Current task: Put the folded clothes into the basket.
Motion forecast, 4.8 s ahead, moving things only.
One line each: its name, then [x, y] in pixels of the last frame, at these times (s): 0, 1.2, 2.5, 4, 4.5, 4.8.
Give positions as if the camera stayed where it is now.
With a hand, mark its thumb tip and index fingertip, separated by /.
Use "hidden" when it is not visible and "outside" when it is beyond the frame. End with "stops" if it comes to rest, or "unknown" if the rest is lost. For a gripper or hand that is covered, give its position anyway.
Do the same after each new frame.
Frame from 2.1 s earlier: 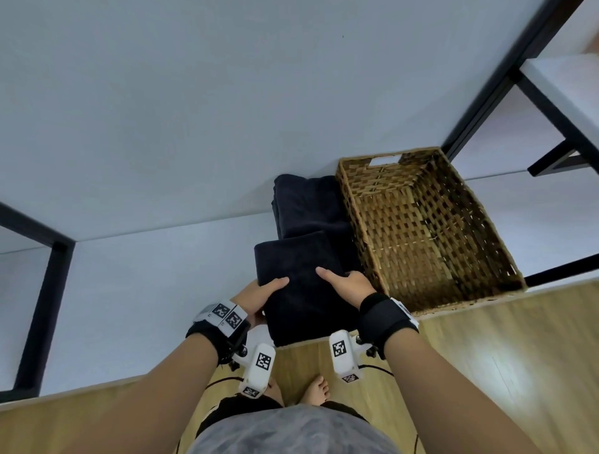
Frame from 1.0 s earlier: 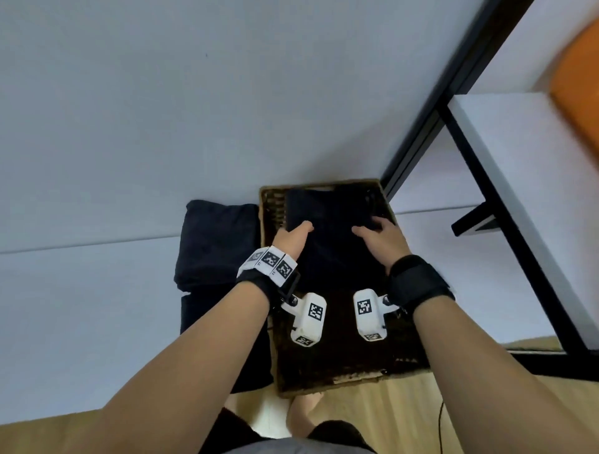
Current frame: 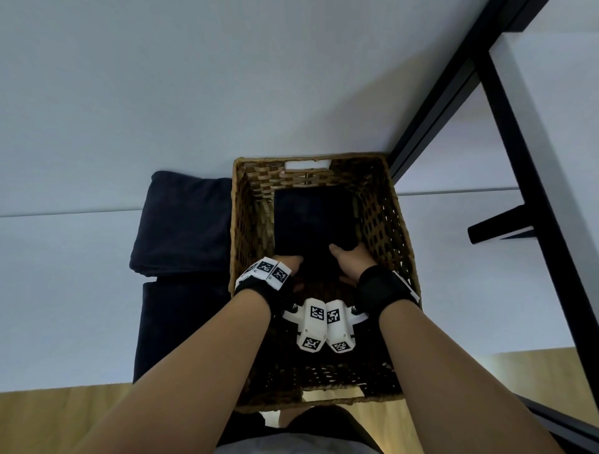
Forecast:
dark folded cloth: [314, 225] [251, 271] [251, 271] hidden hidden hidden
dark folded cloth: [178, 314] [180, 341] [99, 326] [316, 217] stops
dark folded cloth with white logo: hidden hidden [179, 360] [179, 360] [179, 360] [195, 329]
left hand: [303, 260]/[299, 269] [167, 319]/[161, 331] [57, 314]/[87, 297] [303, 209]/[288, 192] [140, 270]/[146, 275] [177, 317]/[165, 323]
right hand: [329, 244]/[345, 244] [179, 315]/[178, 315] [91, 317]/[134, 287] [328, 216]/[341, 194] [206, 253]/[197, 251] [173, 319]/[167, 317]

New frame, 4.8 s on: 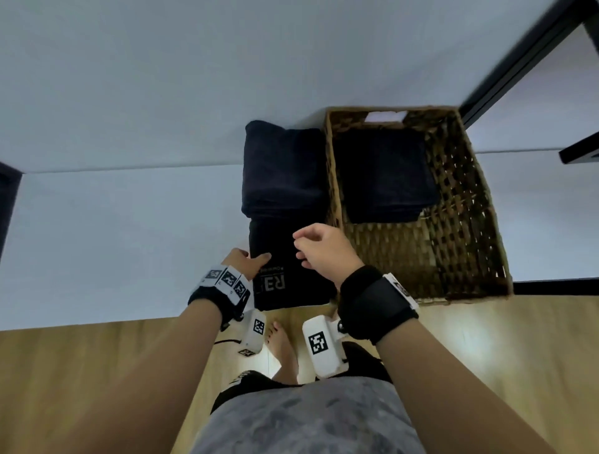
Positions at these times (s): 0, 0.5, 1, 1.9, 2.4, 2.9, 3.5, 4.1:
dark folded cloth with white logo: [285, 264] [263, 271] [242, 277] [389, 175] [405, 160] [396, 163] [404, 158] [404, 158]
navy folded cloth: [285, 169] [285, 169] [285, 169] [285, 169] [285, 169] [285, 169] [286, 167] [257, 176]
left hand: [271, 253]/[253, 261] [250, 273]/[239, 278] [228, 278]/[223, 281] [369, 158]/[350, 168] [385, 160]/[377, 127] [361, 134]/[359, 124] [273, 167]/[252, 172] [236, 181]/[249, 180]
right hand: [295, 239]/[290, 237] [291, 272]/[291, 270] [243, 271]/[258, 277] [425, 166]/[444, 145] [428, 157]/[434, 139] [422, 134]/[419, 124] [312, 177]/[306, 177] [280, 161]/[302, 172]

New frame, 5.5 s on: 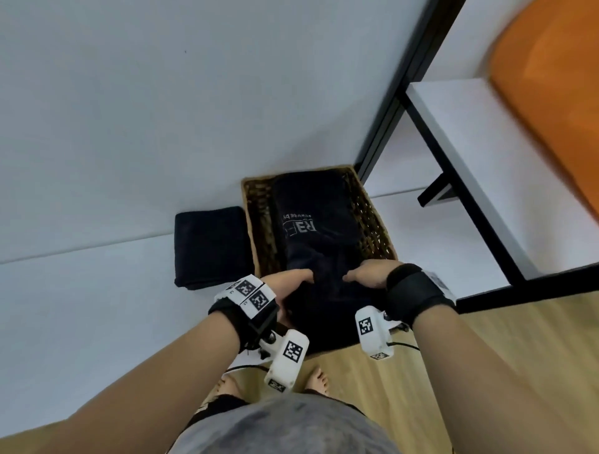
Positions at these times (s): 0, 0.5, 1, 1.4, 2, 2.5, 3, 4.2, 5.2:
navy folded cloth: [328, 295] [327, 296] [326, 296] [305, 296] [305, 296] [305, 296] [305, 296] hidden hidden
black folded cloth: [212, 246] [212, 246] [212, 246] [212, 246] [215, 243] [167, 290] [162, 295] [328, 292] [297, 288]

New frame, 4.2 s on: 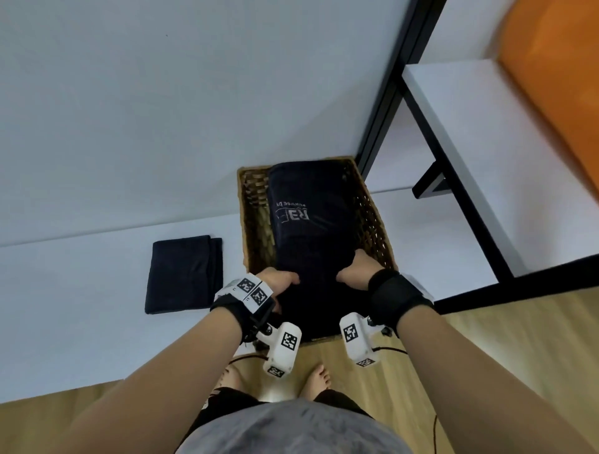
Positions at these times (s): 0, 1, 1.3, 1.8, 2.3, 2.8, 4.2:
black folded cloth: [318, 286] [278, 277] [278, 277] [278, 277] [278, 277] hidden hidden
black folded cloth: [183, 273] [183, 273] [183, 273] [185, 273] [166, 261] [294, 256] [314, 280]
left hand: [301, 280]/[288, 285] [205, 241]/[213, 238] [139, 270]/[141, 273] [161, 274]/[150, 273] [147, 251]/[146, 251] [267, 235]/[270, 214] [301, 279]/[293, 247]
right hand: [338, 277]/[355, 259] [228, 234]/[226, 233] [188, 260]/[192, 259] [190, 268]/[218, 265] [167, 249]/[193, 236] [315, 232]/[319, 195] [332, 264]/[334, 253]

